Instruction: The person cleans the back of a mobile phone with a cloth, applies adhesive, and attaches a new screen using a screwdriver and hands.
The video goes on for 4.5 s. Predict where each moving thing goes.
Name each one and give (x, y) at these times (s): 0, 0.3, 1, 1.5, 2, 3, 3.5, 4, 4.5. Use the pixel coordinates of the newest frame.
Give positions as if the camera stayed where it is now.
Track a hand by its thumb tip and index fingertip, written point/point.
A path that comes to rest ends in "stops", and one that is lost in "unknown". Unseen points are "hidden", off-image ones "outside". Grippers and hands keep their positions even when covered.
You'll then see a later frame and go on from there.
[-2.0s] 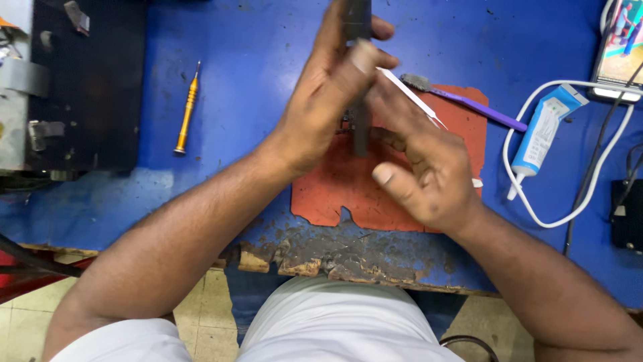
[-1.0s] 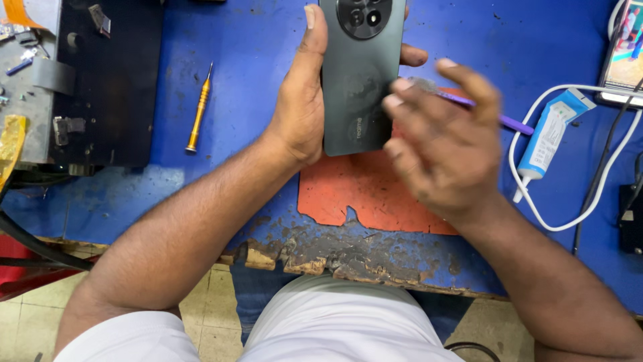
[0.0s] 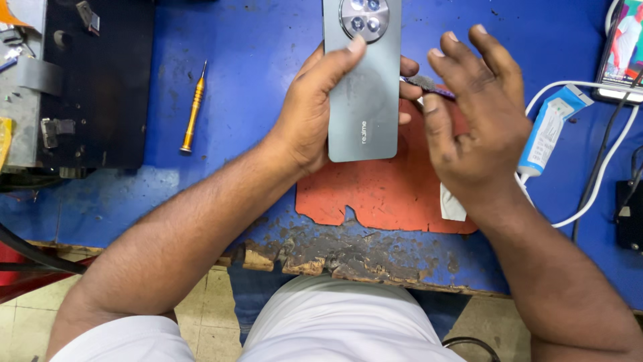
dark green smartphone: (363, 70) (360, 72) (365, 73) (358, 75) (364, 83) (377, 93) (365, 87) (364, 92) (375, 100)
small white cleaning cloth: (452, 205) (452, 205) (452, 205) (452, 205) (430, 156) (458, 136) (383, 125) (389, 125) (391, 108)
left hand: (352, 42)/(385, 34) (368, 89)/(376, 39) (368, 49)/(387, 48) (328, 18)/(388, 50) (350, 32)/(388, 51) (333, 42)/(407, 78) (320, 42)/(391, 71) (323, 46)/(389, 70) (335, 61)/(389, 77)
right hand: (431, 93)/(436, 56) (574, 41)/(563, 21) (399, 129)/(394, 128) (458, 161)/(467, 142) (459, 153)/(459, 138) (451, 141)/(468, 129) (386, 138)/(378, 126) (392, 143)/(384, 128) (400, 140)/(388, 117)

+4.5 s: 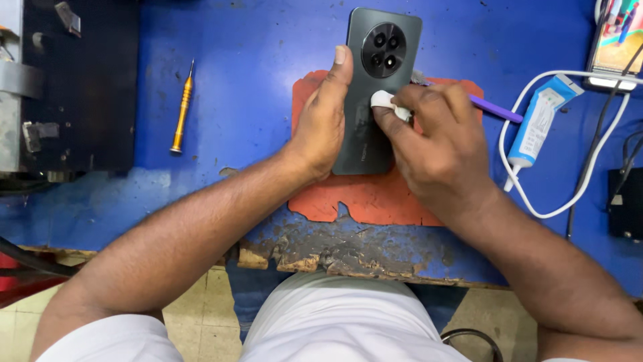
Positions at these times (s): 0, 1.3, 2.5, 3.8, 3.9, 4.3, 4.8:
dark green smartphone: (373, 93) (384, 96) (375, 93) (388, 120) (388, 116) (381, 105) (375, 90)
small white cleaning cloth: (387, 103) (359, 144) (375, 96) (405, 64) (401, 73) (439, 53) (412, 87)
left hand: (332, 53)/(387, 69) (348, 56)/(406, 93) (334, 54)/(390, 66) (363, 84)/(401, 80) (365, 79)/(406, 88) (349, 61)/(403, 97) (334, 46)/(395, 68)
right hand: (398, 134)/(387, 110) (359, 161)/(359, 154) (377, 137)/(371, 112) (384, 125)/(386, 82) (380, 130)/(385, 92) (424, 102)/(422, 70) (400, 108)/(403, 96)

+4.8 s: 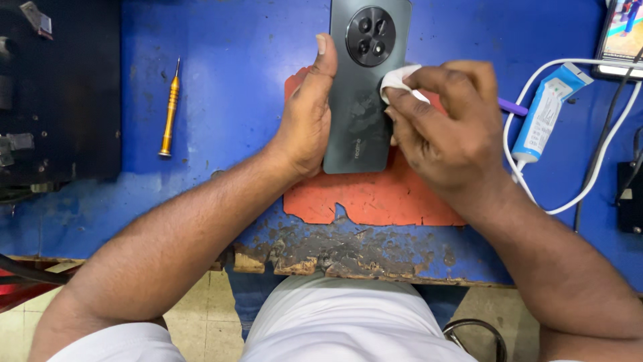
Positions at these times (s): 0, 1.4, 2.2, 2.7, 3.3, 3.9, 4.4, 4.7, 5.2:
dark green smartphone: (364, 84) (359, 83) (368, 90) (365, 95) (384, 111) (394, 139) (393, 138) (393, 140) (389, 153)
small white cleaning cloth: (399, 80) (404, 51) (409, 61) (392, 82) (427, 52) (408, 95) (421, 103) (413, 90) (406, 117)
left hand: (318, 40)/(385, 60) (314, 37)/(393, 55) (327, 54)/(387, 61) (323, 61)/(377, 58) (348, 75)/(407, 108) (382, 101)/(412, 143) (378, 101)/(413, 138) (383, 104)/(412, 142) (385, 117)/(415, 151)
right hand: (391, 102)/(392, 90) (393, 120)/(399, 58) (404, 109)/(403, 68) (393, 126)/(385, 89) (424, 93)/(418, 53) (422, 117)/(412, 110) (445, 76)/(441, 80) (433, 87)/(424, 85) (396, 142)/(409, 131)

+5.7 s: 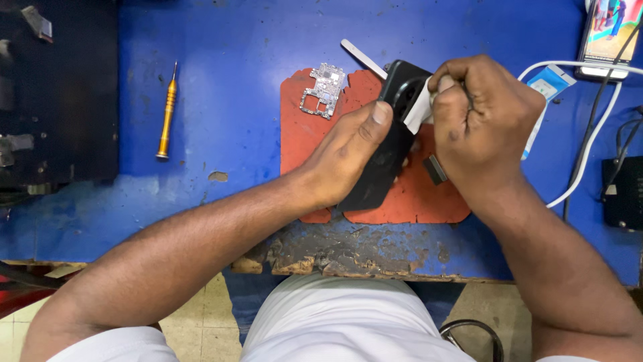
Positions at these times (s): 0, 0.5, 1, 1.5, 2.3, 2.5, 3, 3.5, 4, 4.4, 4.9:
dark green smartphone: (389, 138) (393, 143) (378, 130) (369, 113) (358, 93) (359, 91) (343, 80) (339, 75) (306, 50) (313, 53) (327, 58)
small white cleaning cloth: (420, 109) (427, 88) (392, 99) (372, 73) (324, 152) (344, 145) (348, 147) (334, 154) (397, 99) (398, 100) (429, 88)
left hand: (379, 105)/(407, 140) (383, 106)/(410, 148) (357, 71)/(406, 96) (343, 56)/(395, 72) (329, 38)/(383, 65) (325, 44)/(378, 65) (300, 26)/(375, 57) (284, 20)/(367, 38) outside/(335, 2) outside outside/(351, 9)
right hand: (458, 85)/(443, 90) (429, 106)/(421, 98) (404, 131)/(387, 119) (376, 125)/(365, 94) (345, 187)/(333, 176) (364, 171)/(348, 167) (362, 179)/(353, 172) (346, 177)/(339, 173) (404, 103)/(397, 106) (408, 105)/(395, 104) (448, 80)/(432, 74)

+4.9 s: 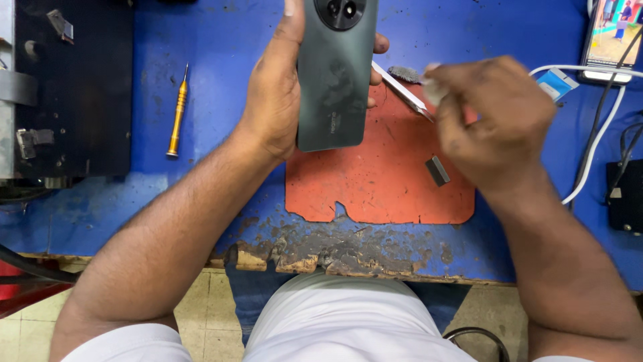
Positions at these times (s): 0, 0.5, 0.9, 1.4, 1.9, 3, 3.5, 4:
dark green smartphone: (336, 60) (345, 65) (349, 65) (384, 82) (390, 70) (393, 74) (396, 70) (396, 67)
small white cleaning cloth: (434, 88) (426, 87) (439, 85) (459, 73) stops
left hand: outside/(359, 15) (332, 11)/(373, 30) (335, 25)/(369, 32) (380, 70)/(387, 43) (383, 102)/(367, 28) (373, 111)/(371, 18) (382, 112)/(373, 57) (370, 116)/(386, 67)
right hand: (452, 81)/(436, 76) (426, 80)/(432, 71) (456, 70)/(457, 63) (383, 138)/(377, 97) (382, 142)/(383, 71) (381, 142)/(381, 81) (386, 136)/(390, 66) (389, 136)/(396, 58)

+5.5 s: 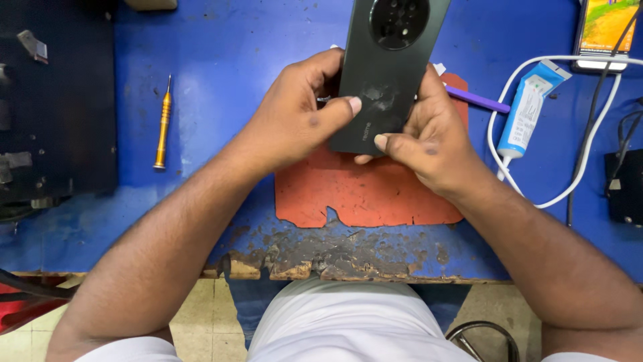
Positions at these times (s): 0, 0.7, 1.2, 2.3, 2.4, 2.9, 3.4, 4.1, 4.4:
dark green smartphone: (386, 66) (391, 64) (374, 85) (388, 67) (383, 71) (366, 91) (378, 75) (379, 71) (371, 82)
left hand: (359, 103)/(371, 77) (353, 93)/(366, 84) (376, 120)/(369, 102) (361, 97)/(368, 94) (356, 98)/(364, 96) (388, 123)/(376, 101) (362, 98)/(364, 84) (360, 107)/(368, 87) (377, 116)/(363, 94)
right hand: (381, 135)/(387, 55) (381, 131)/(387, 58) (372, 148)/(370, 75) (386, 136)/(388, 62) (381, 137)/(381, 65) (372, 158)/(371, 82) (377, 141)/(378, 68) (377, 137)/(377, 66) (367, 150)/(371, 79)

